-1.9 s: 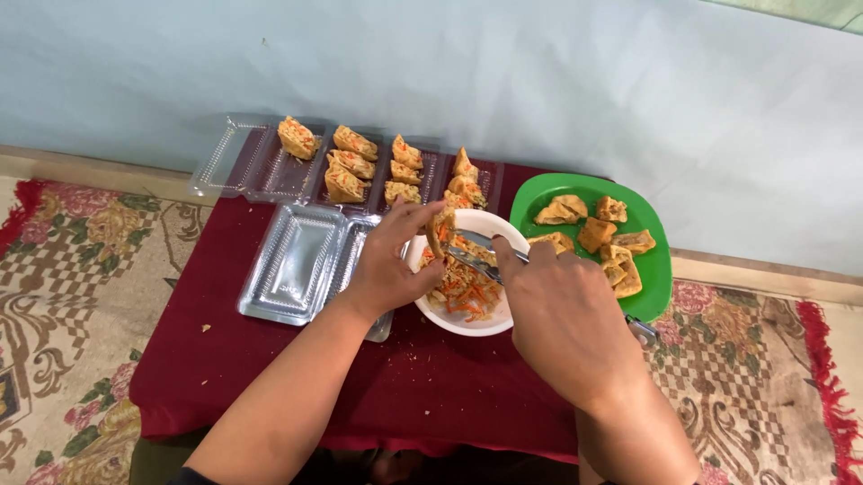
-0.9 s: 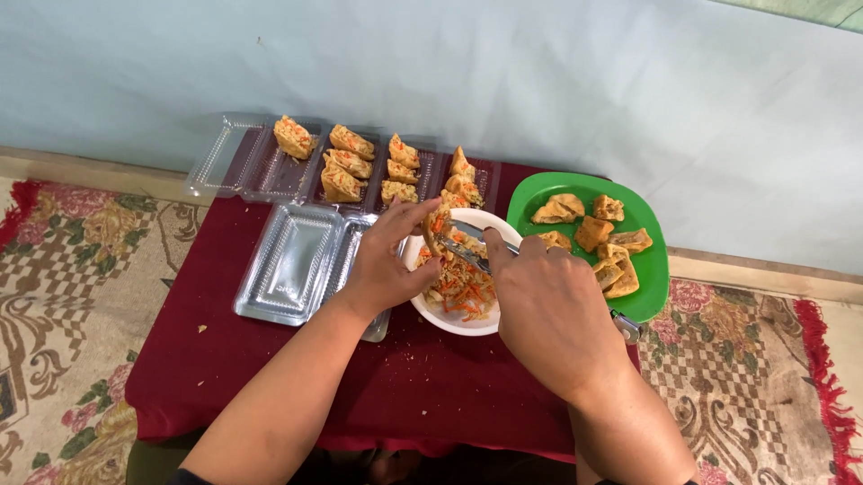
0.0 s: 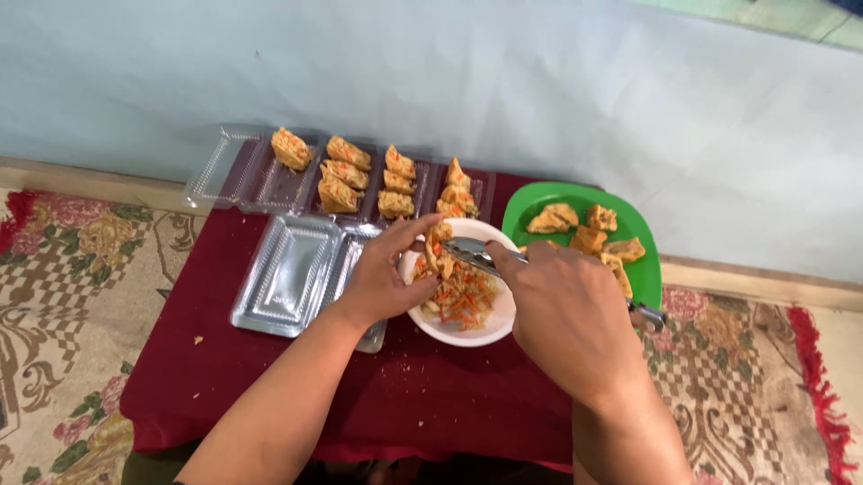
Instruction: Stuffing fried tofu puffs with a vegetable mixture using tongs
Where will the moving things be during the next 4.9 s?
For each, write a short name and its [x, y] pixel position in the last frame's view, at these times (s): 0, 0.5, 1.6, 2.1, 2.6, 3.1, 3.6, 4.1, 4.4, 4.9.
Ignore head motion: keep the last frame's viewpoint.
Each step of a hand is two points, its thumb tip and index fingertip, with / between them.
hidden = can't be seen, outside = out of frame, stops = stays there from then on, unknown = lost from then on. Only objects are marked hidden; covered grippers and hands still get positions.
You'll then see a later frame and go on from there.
metal tongs: [483, 256] [476, 259] [480, 261] [478, 265] [485, 262] [493, 262] [491, 260] [499, 266] [490, 279] [465, 261]
fried tofu puff: [437, 249] [439, 254] [436, 262] [433, 265] [435, 259] [435, 259] [437, 256] [435, 247] [424, 231] [421, 225]
left hand: [437, 278]/[440, 218] [440, 283]/[444, 224] [432, 281]/[442, 225] [423, 287]/[447, 233] [428, 282]/[443, 228] [430, 285]/[446, 230] [428, 281]/[443, 225] [434, 273]/[435, 214] [430, 265]/[420, 206] [425, 255]/[415, 203]
right hand: [534, 284]/[493, 246] [518, 282]/[491, 256] [537, 285]/[496, 266] [543, 296]/[490, 256] [551, 291]/[498, 251] [569, 284]/[502, 249] [560, 293]/[505, 247] [572, 299]/[513, 251] [531, 279]/[495, 259] [499, 281]/[493, 278]

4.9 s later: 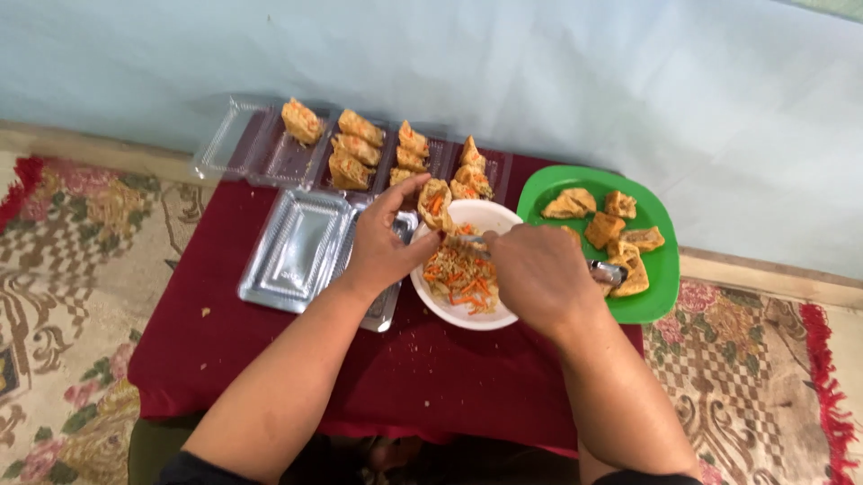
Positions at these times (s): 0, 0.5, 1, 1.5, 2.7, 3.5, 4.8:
metal tongs: [479, 244] [521, 230] [514, 235] [520, 259] [509, 240] [511, 256] [493, 242]
fried tofu puff: [434, 205] [446, 217] [451, 223] [441, 212] [450, 224] [432, 204] [444, 230]
left hand: [437, 236]/[429, 181] [442, 246]/[440, 190] [448, 252]/[448, 195] [442, 241]/[436, 183] [448, 249]/[447, 194] [424, 238]/[430, 173] [445, 255]/[453, 206]
right hand: [513, 265]/[506, 262] [590, 259]/[532, 217] [562, 259]/[518, 216] [563, 275]/[528, 246] [572, 266]/[514, 215] [555, 277]/[530, 248] [571, 280]/[508, 227]

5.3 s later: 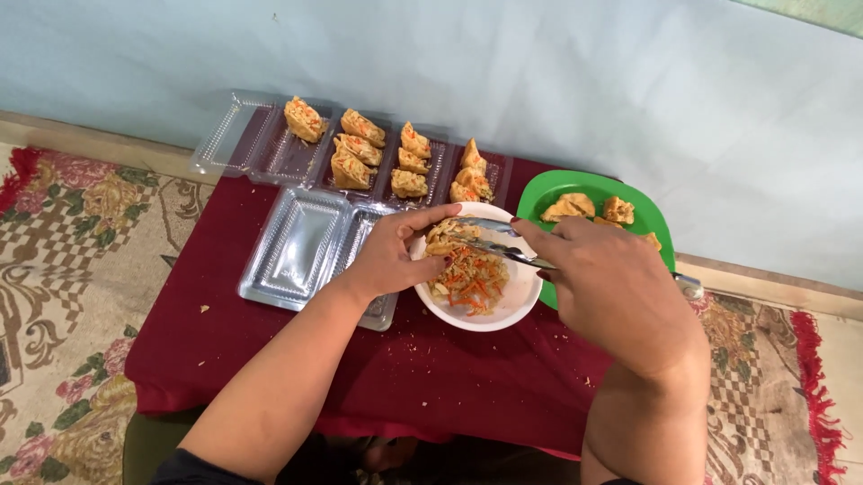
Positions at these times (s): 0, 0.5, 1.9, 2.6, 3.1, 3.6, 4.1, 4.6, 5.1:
metal tongs: [506, 247] [523, 250] [494, 247] [504, 239] [495, 232] [498, 243] [489, 238] [502, 252] [507, 279]
fried tofu puff: [446, 236] [450, 237] [448, 236] [440, 217] [442, 206] [443, 211] stops
left hand: [448, 260]/[459, 209] [449, 261]/[447, 224] [448, 261]/[432, 226] [440, 232]/[430, 204] [435, 221]/[437, 209] [428, 216]/[424, 207] stops
right hand: [576, 270]/[518, 225] [610, 277]/[541, 235] [579, 279]/[510, 233] [579, 286]/[520, 224] [561, 277]/[509, 221] [567, 291]/[517, 233] [549, 277]/[504, 227] [549, 275]/[507, 222] [573, 307]/[513, 253]

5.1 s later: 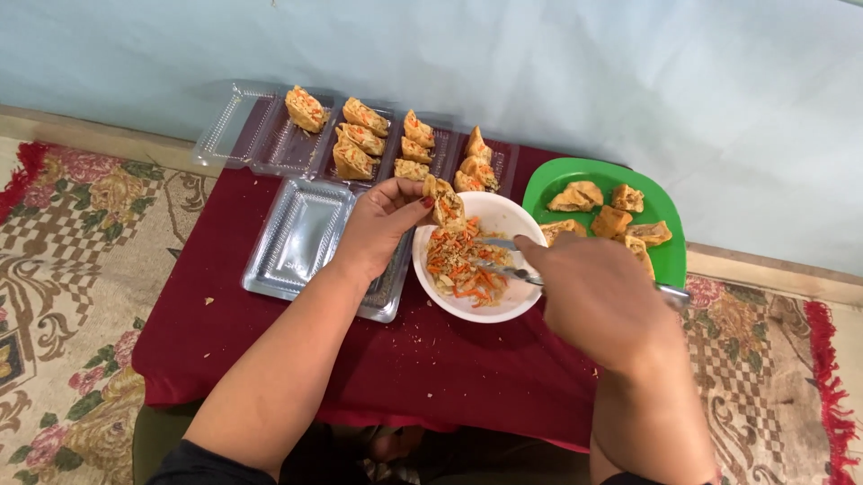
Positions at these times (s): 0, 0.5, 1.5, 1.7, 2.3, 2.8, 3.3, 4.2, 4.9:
metal tongs: [512, 268] [479, 267] [515, 232] [510, 234] [527, 231] [513, 237] [509, 284] [535, 258] [508, 231]
right hand: [580, 296]/[519, 242] [522, 282]/[497, 264] [564, 251]/[518, 210] [553, 254]/[508, 208] [574, 257]/[537, 209] [534, 264]/[518, 224] [545, 305]/[516, 271] [571, 294]/[549, 260] [535, 263]/[522, 221]

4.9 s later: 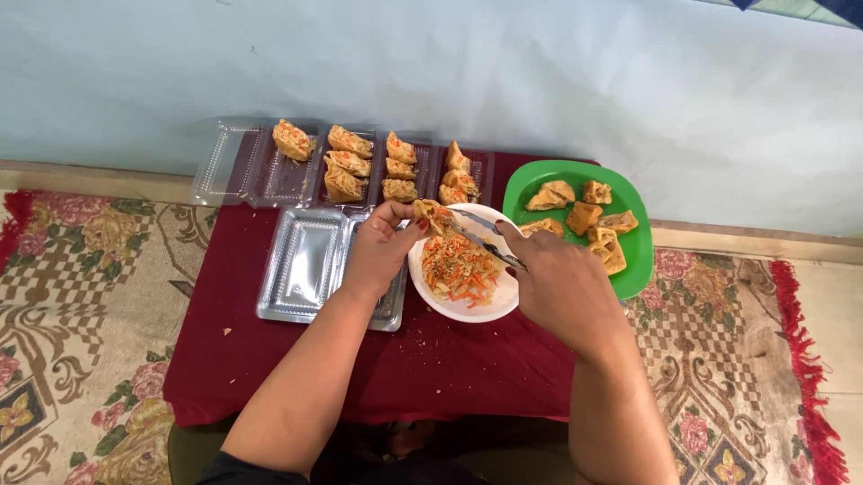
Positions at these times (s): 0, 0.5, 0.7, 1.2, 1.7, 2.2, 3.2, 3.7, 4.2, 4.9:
metal tongs: [494, 244] [485, 244] [483, 243] [495, 242] [497, 256] [494, 242] [513, 279] [517, 280] [500, 282] [510, 282]
fried tofu puff: [434, 217] [434, 218] [435, 218] [436, 219] [438, 219] [436, 219] [421, 212] [419, 213] [439, 239] [451, 241]
left hand: [425, 225]/[419, 217] [426, 227]/[419, 221] [429, 228]/[421, 221] [427, 228]/[418, 221] [427, 226]/[421, 220] [426, 228]/[420, 220] [410, 219]/[400, 207] [420, 233]/[403, 202] [440, 272]/[420, 240] [440, 271]/[435, 245]
right hand: [519, 270]/[504, 233] [525, 269]/[496, 242] [523, 270]/[494, 242] [526, 264]/[507, 236] [538, 276]/[511, 254] [525, 264]/[506, 242] [543, 300]/[521, 258] [538, 311]/[529, 257] [527, 321]/[508, 264] [533, 318]/[518, 261]

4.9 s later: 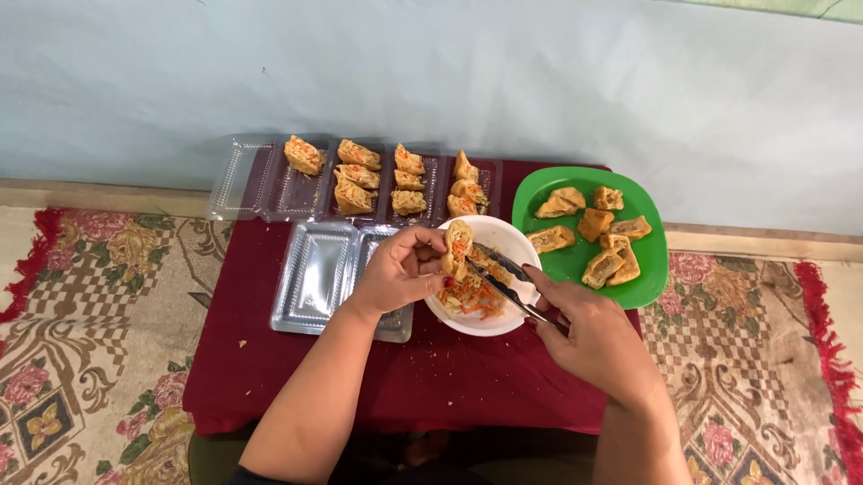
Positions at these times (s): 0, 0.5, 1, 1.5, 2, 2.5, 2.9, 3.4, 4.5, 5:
metal tongs: [518, 290] [526, 298] [495, 269] [533, 281] [516, 289] [534, 272] [511, 270] [517, 266] [495, 265] [496, 260]
fried tofu puff: [457, 249] [452, 241] [448, 235] [447, 235] [454, 241] stops
left hand: [447, 280]/[442, 254] [450, 272]/[438, 248] [449, 267]/[434, 245] [448, 269]/[432, 245] [456, 273]/[442, 252] stops
right hand: [542, 326]/[525, 268] [573, 310]/[533, 276] [528, 295]/[506, 266] [570, 297]/[546, 261] [554, 309]/[526, 279] [563, 305]/[545, 265] [529, 299]/[515, 262] [535, 302]/[526, 262] [543, 300]/[511, 268] [536, 297]/[513, 269]

